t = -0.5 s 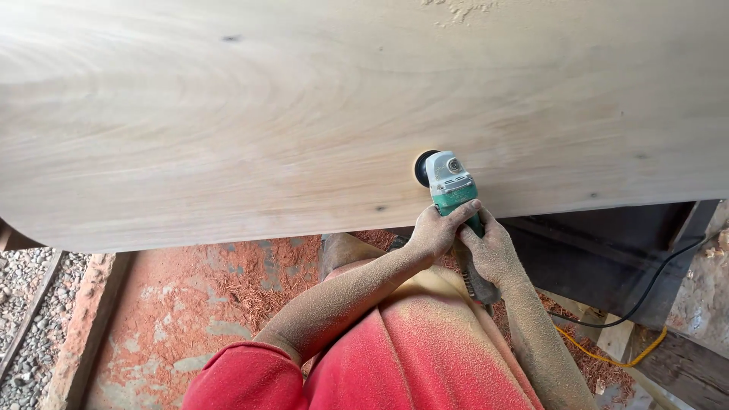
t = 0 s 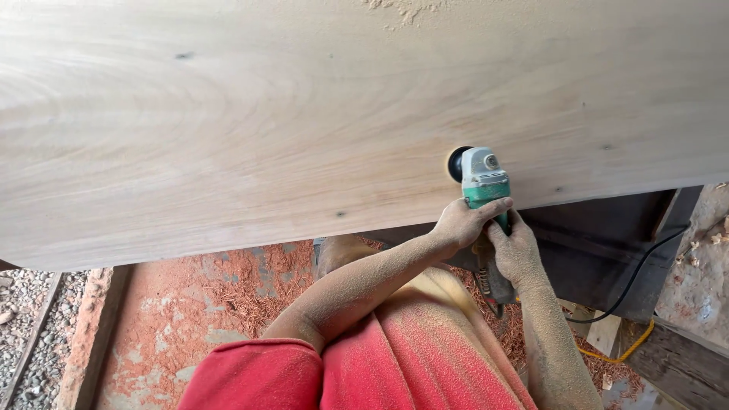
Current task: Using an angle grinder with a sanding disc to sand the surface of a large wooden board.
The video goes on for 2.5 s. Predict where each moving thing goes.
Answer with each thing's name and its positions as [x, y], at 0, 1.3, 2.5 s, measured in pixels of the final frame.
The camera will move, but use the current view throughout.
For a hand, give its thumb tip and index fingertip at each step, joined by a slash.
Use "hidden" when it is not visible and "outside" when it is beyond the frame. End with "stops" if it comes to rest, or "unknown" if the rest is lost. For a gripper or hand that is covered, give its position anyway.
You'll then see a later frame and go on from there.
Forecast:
green and silver angle grinder: [485, 183] [447, 174] [357, 183]
left hand: [507, 201]/[499, 212] [466, 195]/[455, 204] [379, 194]/[385, 199]
right hand: [489, 222]/[491, 208] [450, 212]/[452, 197] [372, 220]/[376, 194]

